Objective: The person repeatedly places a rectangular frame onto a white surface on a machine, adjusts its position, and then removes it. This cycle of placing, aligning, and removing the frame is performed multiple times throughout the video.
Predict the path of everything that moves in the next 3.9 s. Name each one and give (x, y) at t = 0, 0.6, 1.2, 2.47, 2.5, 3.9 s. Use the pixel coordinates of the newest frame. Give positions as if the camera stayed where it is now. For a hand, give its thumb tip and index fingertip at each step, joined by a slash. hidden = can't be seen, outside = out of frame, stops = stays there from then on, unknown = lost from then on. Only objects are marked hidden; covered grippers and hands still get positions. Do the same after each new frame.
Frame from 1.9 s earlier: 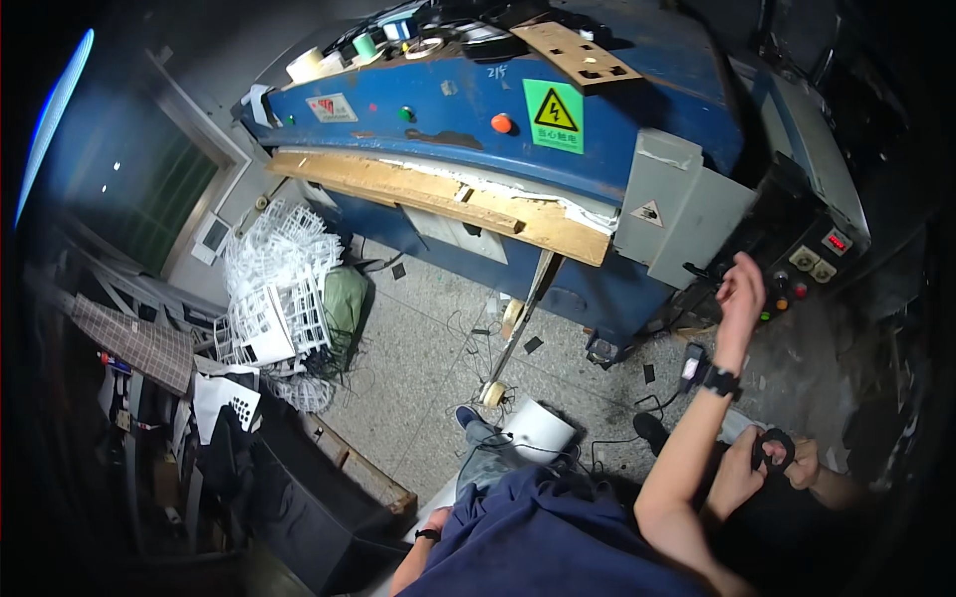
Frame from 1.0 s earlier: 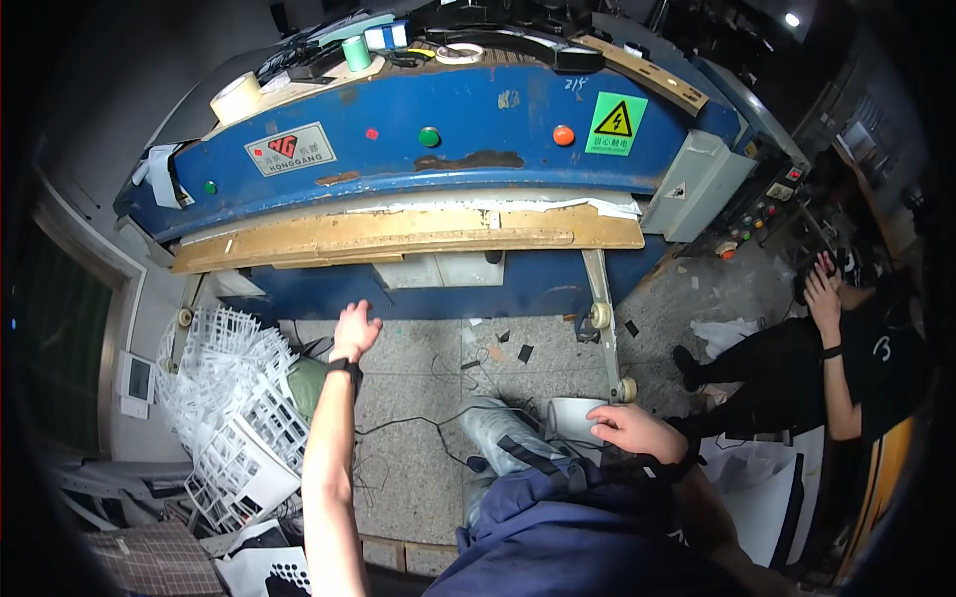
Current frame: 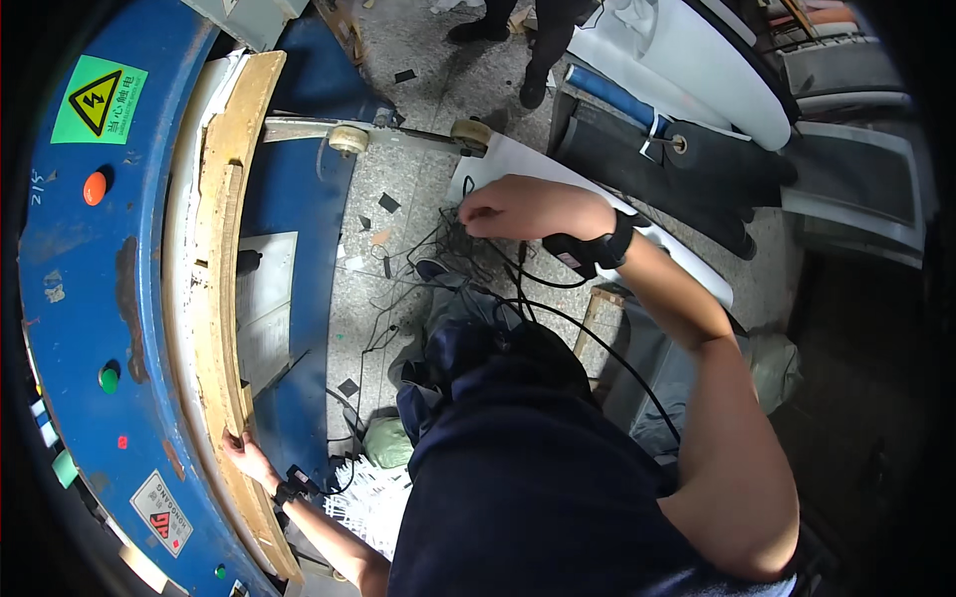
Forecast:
blue rectangular cutting die frame: hidden hidden (123, 295) (144, 240) stops
sliding press table with wooden edge: (214, 321) (227, 324) (280, 336) (246, 310) stops
left hand: (241, 428)/(224, 426) (260, 422)/(247, 424) (296, 435)/(278, 436) (213, 361)/(180, 355) stops
right hand: (470, 228)/(469, 226) (263, 286)/(251, 293) (160, 273)/(160, 268) (185, 245)/(144, 254) (185, 245)/(144, 254) (184, 251)/(167, 253)

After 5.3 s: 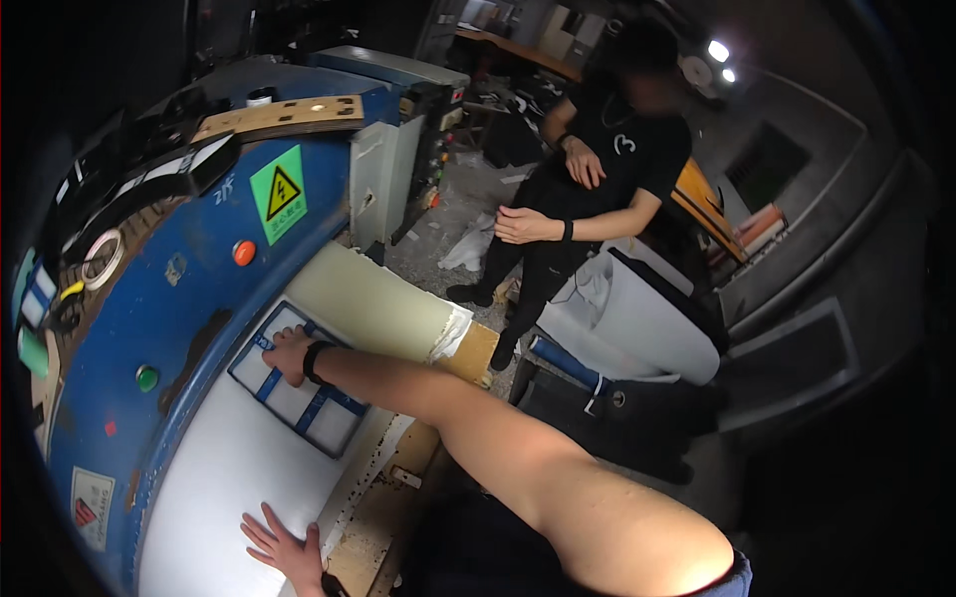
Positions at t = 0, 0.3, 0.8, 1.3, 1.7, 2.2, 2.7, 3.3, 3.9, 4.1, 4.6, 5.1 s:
blue rectangular cutting die frame: (303, 379) (302, 374) (302, 369) (298, 366) (305, 357) stops
left hand: (313, 534)/(260, 507) (306, 531)/(256, 504) (304, 524)/(254, 498) (300, 522)/(251, 494) outside/(349, 589) outside (446, 582)/(449, 576) (433, 563)/(433, 557) (433, 567)/(434, 561) (433, 567)/(434, 561) (436, 575)/(437, 568) (438, 584)/(440, 577)
right hand: (297, 379)/(277, 365) (293, 375)/(271, 358) (289, 368)/(270, 353) (286, 365)/(267, 347) (423, 489)/(413, 487) (500, 529)/(494, 524) (543, 546)/(535, 538) (513, 567)/(505, 556) (480, 574)/(470, 563) (484, 571)/(474, 560) (497, 566)/(489, 556) (509, 566)/(502, 557)

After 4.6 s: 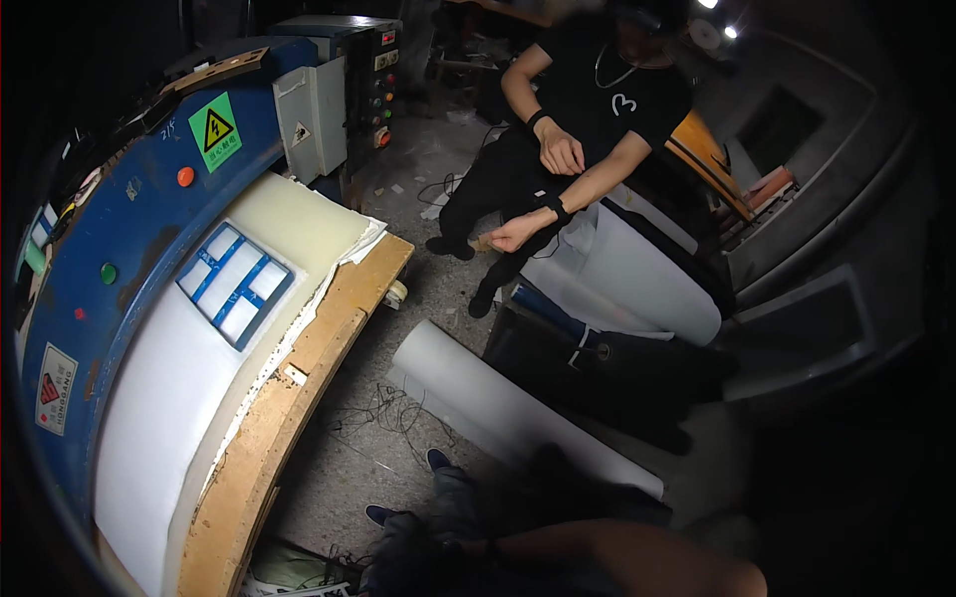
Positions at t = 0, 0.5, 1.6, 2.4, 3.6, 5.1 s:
small pink and yellow lighter: hidden hidden hidden hidden (320, 305) (356, 233)
left hand: (377, 541)/(382, 535) (381, 552)/(386, 546) outside outside (365, 503)/(366, 495) (331, 486)/(322, 476)
right hand: (438, 538)/(435, 526) (453, 539)/(450, 529) (469, 565)/(465, 555) (483, 595)/(475, 586) (319, 317)/(337, 304) (359, 236)/(365, 226)

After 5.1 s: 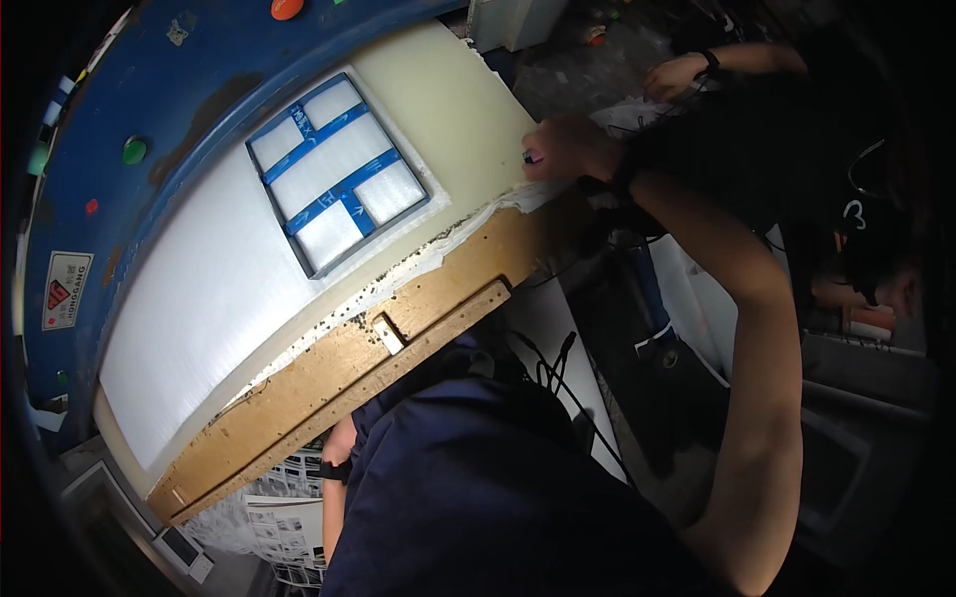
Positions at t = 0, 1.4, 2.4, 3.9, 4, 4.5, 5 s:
small pink and yellow lighter: (530, 157) (518, 160) (514, 163) (512, 163) (512, 163) (588, 177) (548, 258)
left hand: (370, 416)/(363, 394) (375, 408)/(363, 385) (370, 411)/(360, 386) (376, 406)/(364, 383) (377, 405)/(365, 383) (372, 418)/(362, 396) (338, 467)/(331, 446)
right hand: (533, 166)/(545, 153) (527, 162)/(531, 150) (528, 167)/(532, 156) (525, 168)/(529, 156) (525, 168)/(529, 156) (584, 196)/(596, 180) (531, 267)/(548, 253)

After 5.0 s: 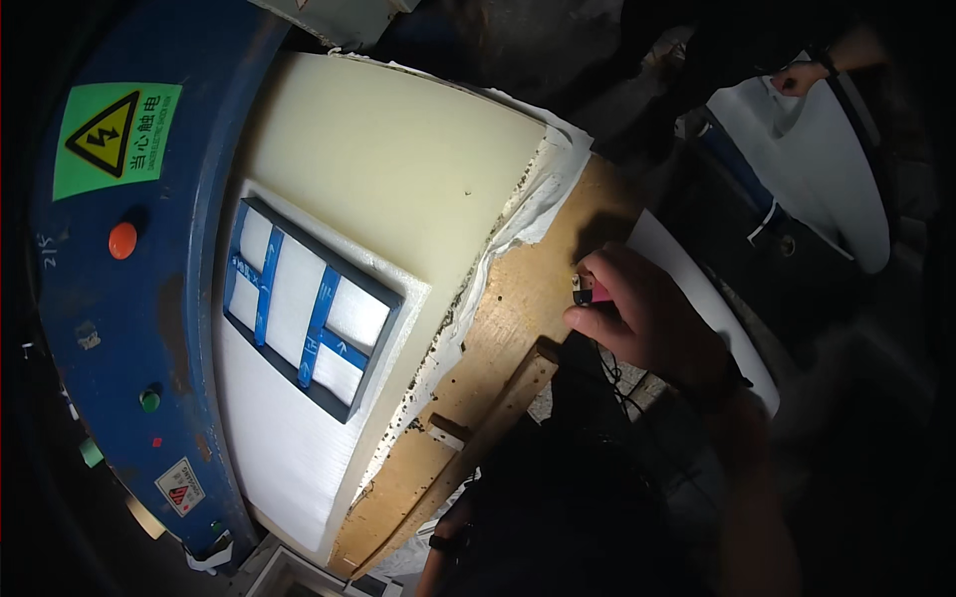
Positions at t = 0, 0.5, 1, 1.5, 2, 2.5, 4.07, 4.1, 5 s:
small pink and yellow lighter: (592, 291) (565, 236) (508, 176) (490, 169) (492, 171) (487, 171) hidden hidden (520, 575)
left hand: (476, 499)/(466, 480) (471, 501)/(464, 483) (505, 473)/(502, 454) (510, 465)/(508, 445) (508, 459)/(509, 441) (506, 464)/(507, 447) (534, 473)/(538, 459) (532, 474)/(536, 460) (521, 575)/(526, 565)
right hand: (569, 319)/(589, 282) (567, 257)/(580, 223) (506, 184)/(516, 157) (504, 169)/(501, 147) (507, 168)/(504, 150) (504, 167)/(503, 153) (614, 423)/(614, 414) (613, 430)/(615, 419) (535, 580)/(519, 579)

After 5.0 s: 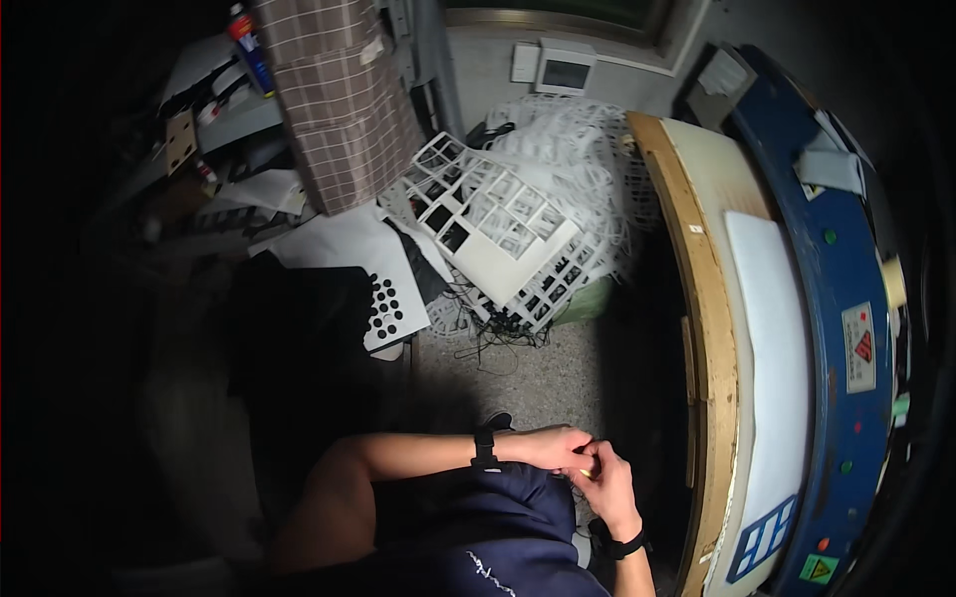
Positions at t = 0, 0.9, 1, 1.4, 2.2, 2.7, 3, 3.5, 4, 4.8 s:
small pink and yellow lighter: (586, 464) (367, 19) (367, 20) (442, 68) (466, 446) hidden hidden hidden hidden hidden
left hand: (589, 471)/(579, 467) (366, 16)/(358, 6) (367, 25)/(358, 10) (434, 76)/(431, 70) (474, 457)/(466, 457) (546, 475)/(538, 461) (543, 479)/(543, 462) (566, 480)/(565, 470) (593, 479)/(592, 461) (758, 456)/(760, 443)
right hand: (566, 473)/(584, 461) (604, 509)/(614, 501) (601, 511)/(610, 504) (597, 505)/(603, 501) (571, 558)/(571, 557) (591, 551)/(589, 550) (590, 543)/(586, 541) (660, 574)/(655, 569) (702, 587)/(699, 584) (766, 580)/(766, 572)

